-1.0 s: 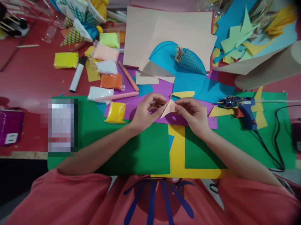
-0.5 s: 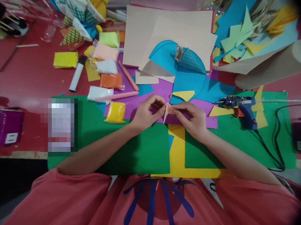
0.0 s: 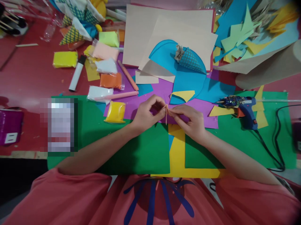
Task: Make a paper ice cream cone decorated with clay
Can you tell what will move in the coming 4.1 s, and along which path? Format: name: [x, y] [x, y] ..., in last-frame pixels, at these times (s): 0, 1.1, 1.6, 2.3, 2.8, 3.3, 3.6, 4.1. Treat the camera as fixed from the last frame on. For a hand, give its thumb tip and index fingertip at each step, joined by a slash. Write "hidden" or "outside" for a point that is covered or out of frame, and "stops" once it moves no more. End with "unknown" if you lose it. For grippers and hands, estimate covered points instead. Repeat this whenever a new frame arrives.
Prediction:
small folded peach paper: [167, 112] [171, 113] [171, 111] [172, 109] [173, 111] [172, 116] [171, 120] [171, 120]
left hand: [168, 107]/[164, 108] [169, 108]/[165, 109] [170, 111]/[168, 112] [173, 116]/[168, 111] [170, 112]/[169, 113] [171, 114]/[167, 112] [170, 113]/[167, 114] [170, 112]/[167, 115]
right hand: [172, 114]/[166, 113] [177, 108]/[172, 110] [172, 111]/[170, 113] [177, 109]/[174, 110] [177, 110]/[174, 112] [172, 112]/[171, 115] stops

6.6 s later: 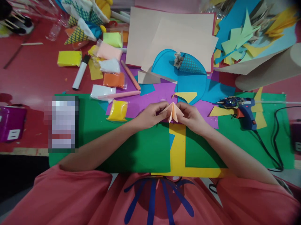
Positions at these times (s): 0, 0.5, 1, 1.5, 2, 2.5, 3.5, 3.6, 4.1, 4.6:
small folded peach paper: [173, 112] [172, 113] [173, 117] [173, 122] [172, 123] [170, 126] [173, 127] [172, 127] [176, 126] [169, 108]
left hand: [175, 110]/[167, 116] [175, 111]/[163, 115] [170, 115]/[167, 116] [170, 118]/[163, 121] [170, 117]/[166, 120] [169, 116]/[165, 123] [172, 118]/[167, 124] [172, 119]/[167, 124] [171, 117]/[166, 122] [165, 107]/[166, 109]
right hand: [170, 115]/[175, 115] [170, 115]/[175, 116] [171, 116]/[175, 118] [171, 117]/[182, 124] [171, 117]/[172, 122] [171, 120]/[177, 127] [171, 122]/[179, 126] [170, 122]/[180, 126] [175, 110]/[182, 121] [177, 112]/[175, 110]

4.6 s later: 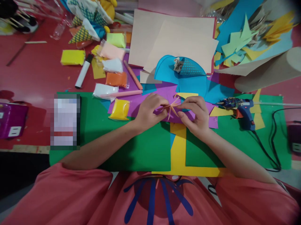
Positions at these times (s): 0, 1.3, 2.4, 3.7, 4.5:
left hand: [167, 106]/[167, 108] [171, 113]/[173, 108] [176, 113]/[177, 108] [176, 108]/[173, 108] [173, 105]/[171, 105]
right hand: [178, 111]/[176, 109] [180, 110]/[177, 112] [175, 110]/[174, 112] [173, 110]/[179, 120] [176, 110]/[175, 119]

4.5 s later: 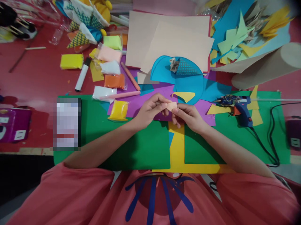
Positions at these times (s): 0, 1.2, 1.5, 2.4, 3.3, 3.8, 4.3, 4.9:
small folded peach paper: [172, 106] [175, 101] [176, 103] [170, 108] [168, 106] [169, 108] [170, 109] [171, 108]
light pink pen: [123, 94] [128, 95] [163, 95] [172, 103] [168, 101] [168, 102] [168, 105] [170, 107]
left hand: [169, 104]/[168, 104] [135, 97]/[123, 99] [160, 97]/[156, 96] [172, 104]/[174, 101] [169, 104]/[171, 98] [171, 105]/[171, 99] [171, 107]/[171, 104] [174, 110]/[171, 107]
right hand: [172, 109]/[173, 118] [173, 102]/[176, 103] [173, 103]/[177, 104] [168, 110]/[175, 99] [171, 110]/[173, 95] [172, 109]/[171, 109] [171, 109]/[173, 105] [171, 108]/[174, 106]

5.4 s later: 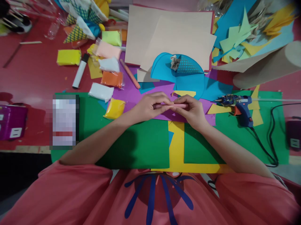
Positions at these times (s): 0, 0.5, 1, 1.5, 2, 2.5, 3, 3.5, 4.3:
small folded peach paper: [171, 107] [172, 106] [177, 98] [172, 101] [173, 104] [173, 105] [171, 105] [171, 108] [170, 109]
light pink pen: [170, 106] [171, 106] [176, 97] [167, 98] [168, 101] [168, 101] [168, 102] [168, 104] [167, 105]
left hand: [173, 108]/[172, 108] [175, 108]/[170, 107] [176, 98]/[173, 102] [174, 96]/[174, 104] [177, 101]/[173, 104] [176, 101]/[170, 103] [175, 102]/[169, 103] [174, 103]/[167, 105] [171, 105]/[166, 106]
right hand: [170, 108]/[174, 106] [171, 109]/[171, 109] [181, 102]/[182, 103] [176, 108]/[169, 108] [179, 102]/[179, 103] [173, 105]/[174, 105] [171, 107]/[172, 106] [168, 109]/[172, 111] [166, 110]/[173, 117]

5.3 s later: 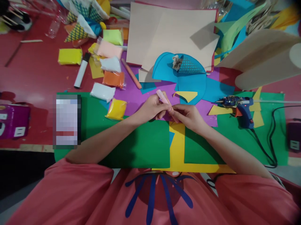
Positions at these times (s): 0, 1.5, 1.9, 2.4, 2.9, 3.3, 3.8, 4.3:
small folded peach paper: [171, 109] [178, 105] [173, 112] [170, 111] [169, 108] [166, 106] [161, 95] [158, 94]
light pink pen: [168, 106] [153, 92] [157, 94] stops
blue crosshatched paper cone: [188, 64] [188, 64] [188, 64] [188, 64] [188, 64] [188, 64] [184, 63] [194, 79]
left hand: [172, 106]/[168, 107] [162, 89]/[152, 84] [175, 118]/[177, 113] [179, 114]/[172, 113] [179, 112]/[173, 107] [176, 108]/[172, 107] [159, 97]/[161, 94] [160, 90]/[164, 85]
right hand: [167, 111]/[172, 119] [182, 99]/[181, 104] [177, 104]/[177, 110] [175, 108]/[172, 112] [177, 113]/[170, 114] [179, 106]/[174, 110] [176, 72]/[181, 58] [186, 89]/[192, 71]

